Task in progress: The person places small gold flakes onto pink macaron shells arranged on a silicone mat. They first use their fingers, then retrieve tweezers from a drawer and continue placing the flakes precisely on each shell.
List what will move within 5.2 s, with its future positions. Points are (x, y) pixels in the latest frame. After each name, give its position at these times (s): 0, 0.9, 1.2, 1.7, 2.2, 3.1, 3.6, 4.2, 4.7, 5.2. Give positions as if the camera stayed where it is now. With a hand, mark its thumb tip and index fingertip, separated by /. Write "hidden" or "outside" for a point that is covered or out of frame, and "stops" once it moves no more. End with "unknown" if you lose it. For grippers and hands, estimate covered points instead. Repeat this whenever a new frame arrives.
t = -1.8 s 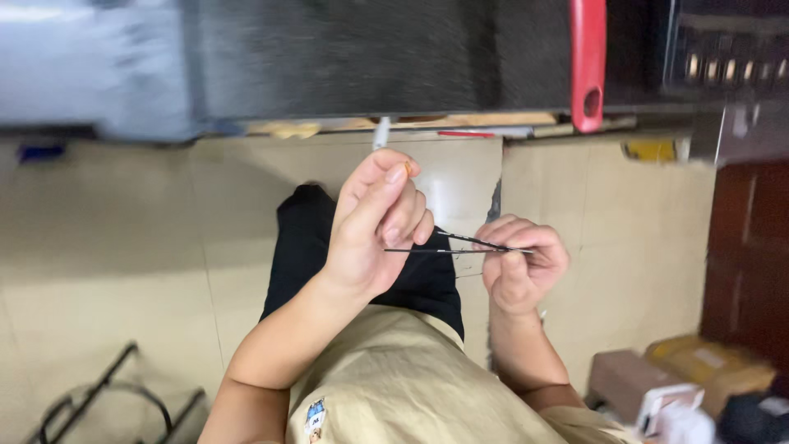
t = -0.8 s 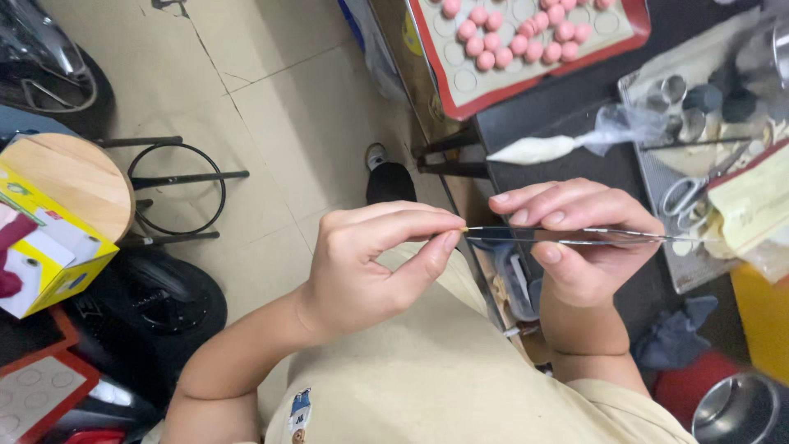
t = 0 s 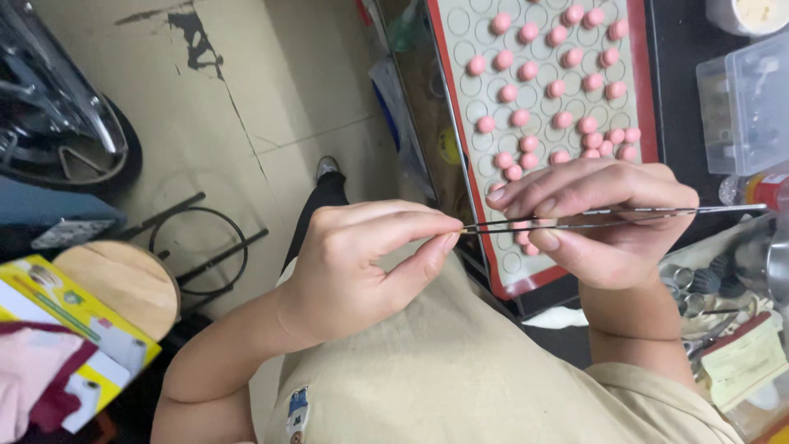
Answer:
black metal tweezers: (610, 218) outside outside outside outside outside outside outside outside outside
small gold leaf flake: (462, 231) outside outside outside outside outside outside outside outside outside
left hand: (445, 238)/(450, 223) outside outside outside outside outside outside outside outside outside
right hand: (540, 225)/(552, 206) outside outside outside outside outside outside outside outside outside

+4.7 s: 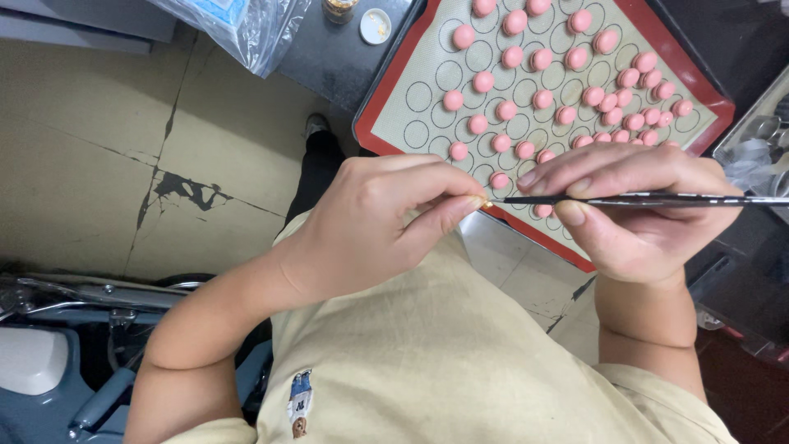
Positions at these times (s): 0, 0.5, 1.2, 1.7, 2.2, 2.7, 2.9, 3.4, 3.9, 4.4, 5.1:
black metal tweezers: (641, 200) (624, 167) (552, 15) (542, 11) (542, 18) (538, 20) (546, 24) (513, 19) (520, 15) (579, 47) (596, 178)
small gold leaf flake: (487, 203) (496, 176) (492, 3) outside outside (486, 2) hidden hidden hidden hidden (468, 146)
left hand: (474, 204)/(477, 194) (462, 187)/(466, 179) (422, 187)/(426, 181) (417, 182)/(421, 174) (415, 181)/(419, 174) (413, 176)/(419, 167) (408, 170)/(413, 160) (404, 164)/(409, 155) (400, 159)/(404, 149) (396, 124)/(408, 114) (452, 149)/(465, 127)
right hand: (562, 195)/(586, 180) (580, 162)/(595, 148) outside outside outside outside (514, 6)/outside (501, 11)/(490, 15) outside/(497, 13) (607, 39)/(565, 44) (532, 168)/(565, 151)

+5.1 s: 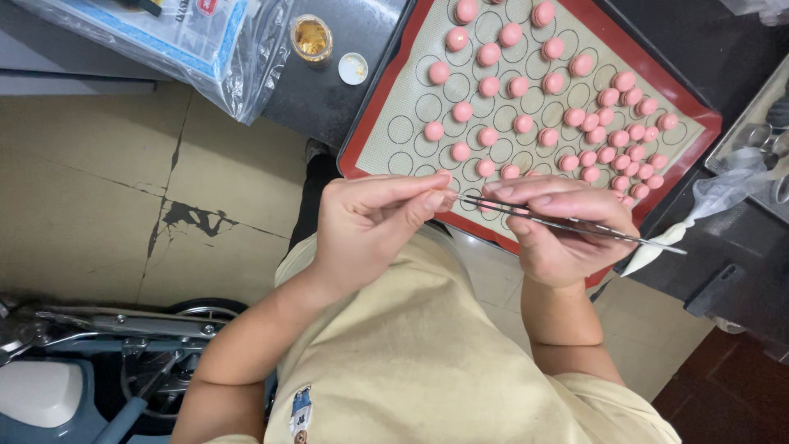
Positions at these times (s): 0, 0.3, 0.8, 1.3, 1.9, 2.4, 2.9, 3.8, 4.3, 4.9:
black metal tweezers: (570, 224) (574, 229) (574, 222) (584, 212) (581, 239) (590, 250) (579, 257) (573, 237) (574, 240) (576, 234)
small gold leaf flake: (449, 195) (454, 202) (453, 202) (452, 194) (445, 197) (447, 200) (458, 212) (448, 206) stops
left hand: (433, 199)/(445, 176) (440, 208)/(449, 185) (445, 210)/(454, 188) (439, 204)/(449, 185) (435, 206)/(450, 190) (434, 207)/(449, 188) (441, 221)/(456, 199) (439, 212)/(456, 194) (442, 219)/(456, 200) (442, 218)/(458, 199)
right hand: (509, 216)/(539, 198) (511, 218)/(544, 200) (512, 210)/(544, 197) (523, 206)/(548, 196) (498, 210)/(546, 200) (499, 220)/(565, 209) (488, 232)/(554, 217) (486, 215)/(553, 207) stops

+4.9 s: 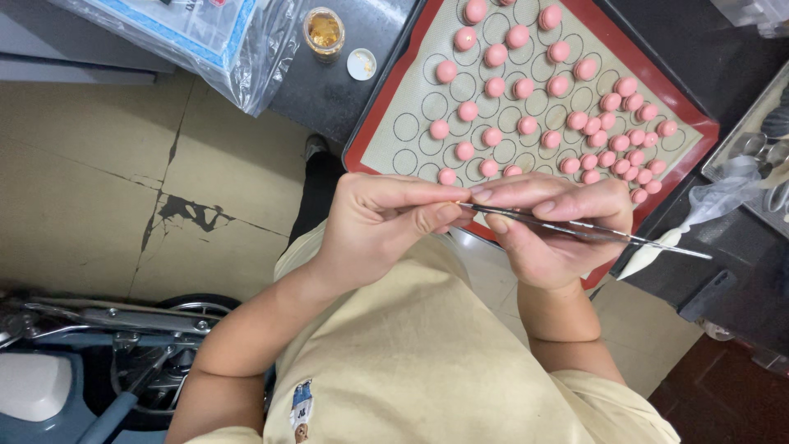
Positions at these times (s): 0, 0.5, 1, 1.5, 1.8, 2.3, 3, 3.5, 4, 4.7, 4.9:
black metal tweezers: (584, 229) (581, 233) (553, 273) (583, 241) (544, 274) (578, 155) (552, 66) (550, 65) (558, 74) (570, 189) (566, 192)
small gold leaf flake: (459, 203) (456, 205) (455, 203) (443, 190) (446, 189) hidden hidden hidden hidden hidden hidden
left hand: (450, 212)/(466, 193) (449, 213)/(462, 194) (446, 209)/(460, 190) (442, 199)/(455, 182) (443, 200)/(456, 185) (440, 193)/(454, 179) (412, 195)/(424, 186) (412, 194)/(423, 184) (407, 185)/(417, 176) (440, 197)/(448, 179) (442, 200)/(449, 181)
right hand: (494, 210)/(557, 202) (493, 212)/(557, 203) (469, 219)/(535, 231) (497, 196)/(561, 204) (470, 205)/(529, 229) (533, 158)/(560, 148) (509, 34)/(532, 43) (505, 37)/(533, 42) (522, 51)/(545, 52) (506, 192)/(538, 180) (500, 197)/(534, 182)

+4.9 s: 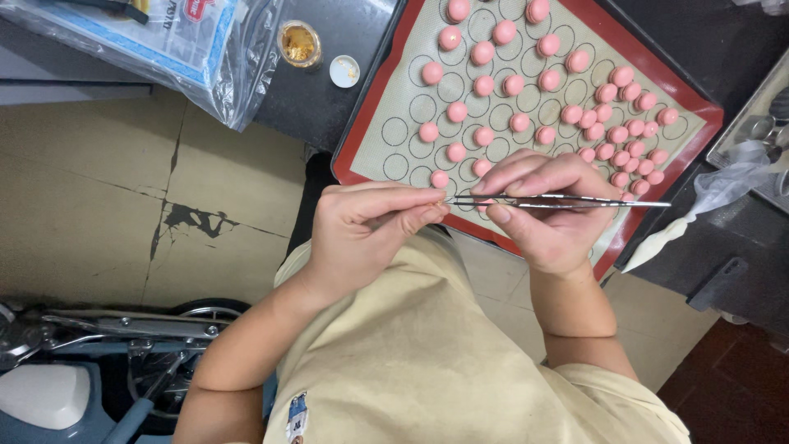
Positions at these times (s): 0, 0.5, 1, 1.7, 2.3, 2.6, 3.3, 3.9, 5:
black metal tweezers: (557, 201) (555, 189) (551, 194) (567, 224) (568, 222) (572, 222) (579, 211) (543, 225) (538, 213)
left hand: (432, 212)/(439, 193) (427, 210)/(436, 192) (430, 202)/(433, 192) (429, 217)/(429, 206) (430, 217)/(432, 202) (431, 215)/(434, 199) (436, 208)/(441, 197) (440, 211)/(441, 197) (446, 208)/(447, 197)
right hand: (491, 207)/(525, 191) (493, 195)/(523, 183) (488, 201)/(518, 189) (480, 217)/(509, 208) (485, 218)/(512, 206) (486, 215)/(516, 207) (508, 201)/(543, 192) (480, 202)/(480, 188) (474, 203)/(476, 195)

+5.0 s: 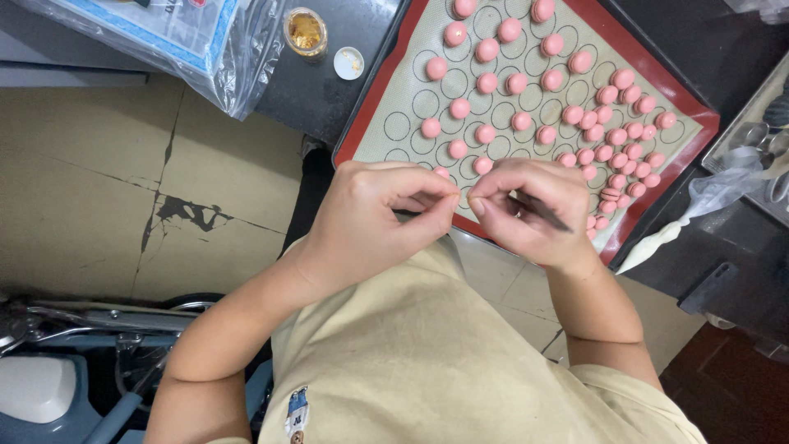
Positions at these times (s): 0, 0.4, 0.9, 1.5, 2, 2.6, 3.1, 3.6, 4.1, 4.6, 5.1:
black metal tweezers: (542, 211) (536, 58) (511, 36) (507, 38) (517, 34) (521, 36) (520, 36) (526, 29) (539, 54) (512, 221) (515, 213)
left hand: (452, 202)/(453, 191) (422, 198)/(424, 189) (412, 200)/(417, 190) (415, 201)/(418, 191) (419, 201)/(421, 192) (417, 203)/(420, 193) (416, 202)/(419, 192) (412, 199)/(416, 189) (409, 188)/(418, 180) (432, 201)/(439, 188) (436, 205)/(440, 186)
right hand: (479, 199)/(481, 190) (513, 70)/(516, 75) (494, 43)/(500, 42) (495, 46)/(500, 47) (491, 48)/(502, 45) (492, 49)/(505, 48) (493, 48)/(503, 50) (491, 41)/(504, 43) (496, 74)/(496, 74) (450, 200)/(458, 185) (456, 195)/(460, 187)

